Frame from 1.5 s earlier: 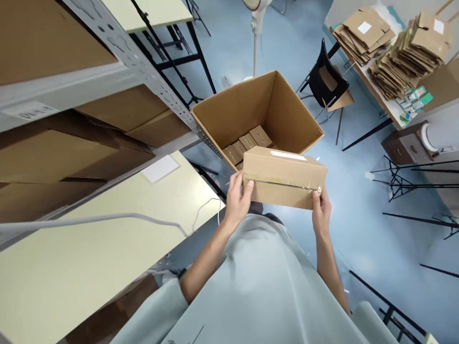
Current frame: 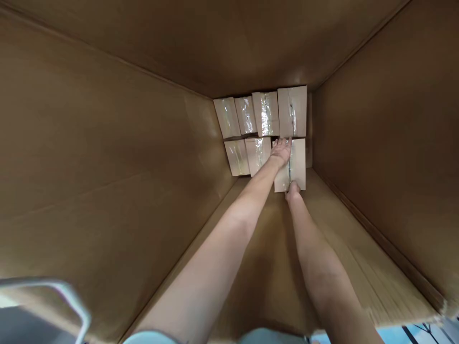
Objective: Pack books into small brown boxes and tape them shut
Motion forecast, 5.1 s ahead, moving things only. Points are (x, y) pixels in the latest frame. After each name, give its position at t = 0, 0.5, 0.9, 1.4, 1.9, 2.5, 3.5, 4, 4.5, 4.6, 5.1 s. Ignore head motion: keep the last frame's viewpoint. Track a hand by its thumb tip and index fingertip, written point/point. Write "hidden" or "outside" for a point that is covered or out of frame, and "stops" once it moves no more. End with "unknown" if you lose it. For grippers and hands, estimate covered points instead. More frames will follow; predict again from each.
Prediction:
small taped brown box: (290, 165) (288, 157) (290, 154) (290, 154) hidden hidden hidden hidden hidden hidden hidden
left hand: (289, 156)/(290, 137) (279, 162)/(280, 148) (274, 211)/(275, 196) unknown

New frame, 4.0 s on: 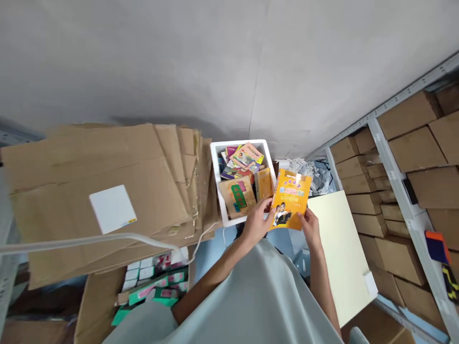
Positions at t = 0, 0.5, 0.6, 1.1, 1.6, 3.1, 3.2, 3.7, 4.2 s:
orange book with children on the cover: (290, 200) (339, 237) (348, 244) (367, 258) (381, 251) (385, 253) (384, 253) (387, 251) (381, 245)
left hand: (273, 208)/(275, 201) (335, 232)/(331, 226) (346, 240)/(340, 233) (370, 252)/(360, 244) (377, 238)/(373, 234) (395, 243)/(382, 237) (397, 244)/(382, 238) (395, 239)/(385, 235) (395, 250)/(382, 246)
right hand: (297, 211)/(296, 210) (359, 253)/(347, 251) (371, 263)/(357, 259) (396, 281)/(384, 272) (396, 270)/(389, 267) (408, 272)/(395, 271) (410, 272)/(395, 271) (413, 276)/(398, 267) (398, 265)/(391, 261)

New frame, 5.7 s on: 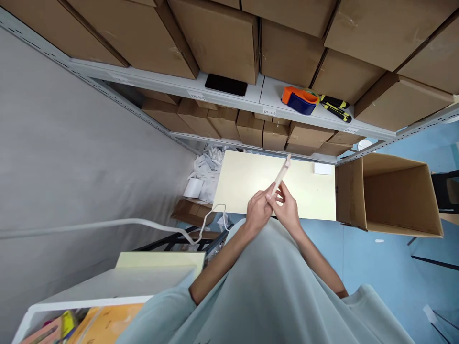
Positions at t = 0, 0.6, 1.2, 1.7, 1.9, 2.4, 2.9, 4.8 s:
orange book with children on the cover: (280, 177) (276, 188) (268, 180) (278, 183) (279, 186) (273, 180) (286, 189) (266, 192)
left hand: (275, 196)/(278, 187) (262, 192)/(266, 189) (266, 187)/(267, 187) (266, 190)/(262, 178) (264, 191)/(267, 189) (271, 187)/(271, 190) (273, 189)/(270, 179) (245, 181)/(250, 185)
right hand: (269, 194)/(274, 182) (289, 188)/(284, 183) (278, 184)/(280, 175) (284, 184)/(282, 184) (290, 188)/(287, 186) (282, 187)/(286, 175) (296, 189)/(290, 188) unknown

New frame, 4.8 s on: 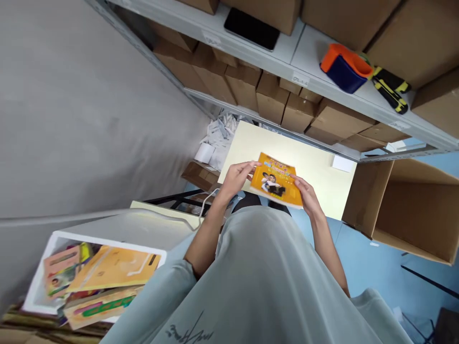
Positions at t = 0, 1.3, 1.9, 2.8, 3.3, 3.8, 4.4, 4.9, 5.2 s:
orange book with children on the cover: (276, 180) (250, 143) stops
white foam wrap sheet: hidden (203, 154) (216, 159) (198, 156) (187, 153) (183, 160) (226, 164) (253, 173) (288, 175)
left hand: (256, 164)/(260, 168) (216, 166)/(217, 167) (228, 167)/(227, 169) (208, 161)/(213, 160) (196, 161)/(201, 159) (186, 171)/(193, 168) (240, 175)/(242, 173) (274, 184)/(275, 184) (302, 192)/(299, 203)

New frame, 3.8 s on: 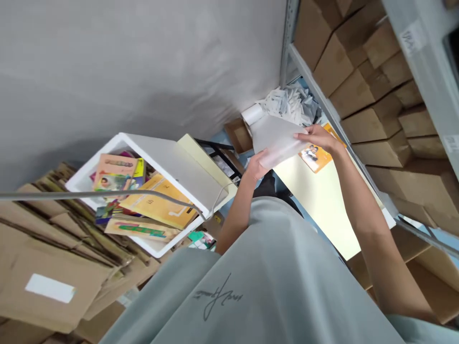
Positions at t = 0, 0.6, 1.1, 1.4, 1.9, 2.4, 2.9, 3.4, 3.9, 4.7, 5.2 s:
orange book with children on the cover: (319, 152) (319, 152) (319, 152) (319, 152) (319, 152) (319, 152) (320, 149) (321, 152) (367, 160) (334, 219) (327, 220)
white foam wrap sheet: (276, 140) (309, 167) (328, 191) (361, 216) (333, 199) (325, 192) (325, 190) (323, 191) (325, 189) (322, 193) (314, 193)
left hand: (268, 149)/(274, 148) (311, 183)/(312, 181) (337, 211)/(335, 210) (367, 241)/(352, 245) (324, 201)/(325, 183) (315, 201)/(318, 191) (307, 149)/(310, 144) (320, 142)/(320, 140) (363, 158)/(363, 156) (331, 209)/(330, 207) (325, 210)/(324, 208)
right hand: (291, 138)/(300, 141) (326, 175)/(322, 180) (348, 205)/(340, 202) (384, 237)/(374, 237) (359, 230)/(354, 235) (337, 211)/(339, 206) (310, 170)/(308, 163) (306, 169)/(303, 165) (303, 192)/(306, 183) (334, 232)/(329, 230) (325, 234)/(322, 237)

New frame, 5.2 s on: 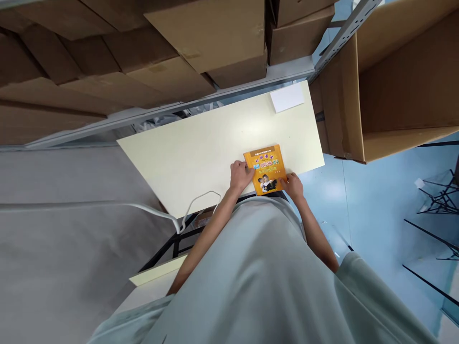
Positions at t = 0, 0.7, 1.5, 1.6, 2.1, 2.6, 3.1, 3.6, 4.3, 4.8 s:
orange book with children on the cover: (266, 170) (265, 167) (270, 157) (269, 157) (271, 156) (274, 154) (275, 153) (276, 154) (238, 169) (241, 167)
white foam wrap sheet: (219, 182) (217, 178) (214, 179) (212, 179) (212, 180) (213, 179) (212, 179) (207, 180) (200, 183) (202, 180)
left hand: (251, 170)/(251, 169) (252, 172)/(250, 165) (257, 163)/(254, 157) (257, 165)/(254, 158) (256, 163)/(255, 154) (262, 165)/(260, 154) (266, 172)/(267, 168) (268, 173)/(268, 166) (223, 174)/(225, 181) (223, 172)/(226, 174)
right hand: (281, 179)/(284, 183) (279, 172)/(288, 176) (290, 153)/(292, 160) (290, 155)/(292, 160) (284, 153)/(291, 158) unknown

